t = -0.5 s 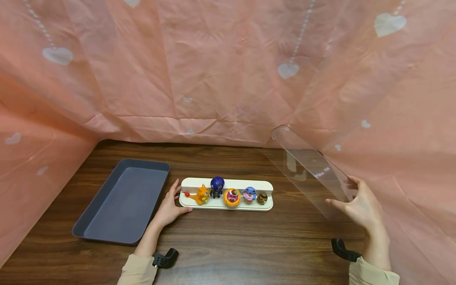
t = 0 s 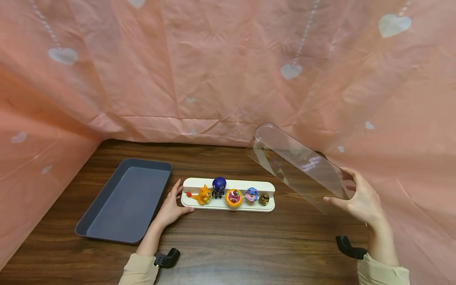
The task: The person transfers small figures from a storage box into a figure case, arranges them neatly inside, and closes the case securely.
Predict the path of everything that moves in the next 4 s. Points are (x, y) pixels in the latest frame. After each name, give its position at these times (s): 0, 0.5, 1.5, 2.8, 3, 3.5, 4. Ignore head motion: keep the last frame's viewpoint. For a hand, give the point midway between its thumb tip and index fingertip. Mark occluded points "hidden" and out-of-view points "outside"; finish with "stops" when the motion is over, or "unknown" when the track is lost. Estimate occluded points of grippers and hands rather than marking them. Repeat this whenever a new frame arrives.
clear plastic case cover: (299, 167) (281, 163) (236, 188) (232, 192) stops
right hand: (337, 183) (322, 182) (279, 190) (272, 193) stops

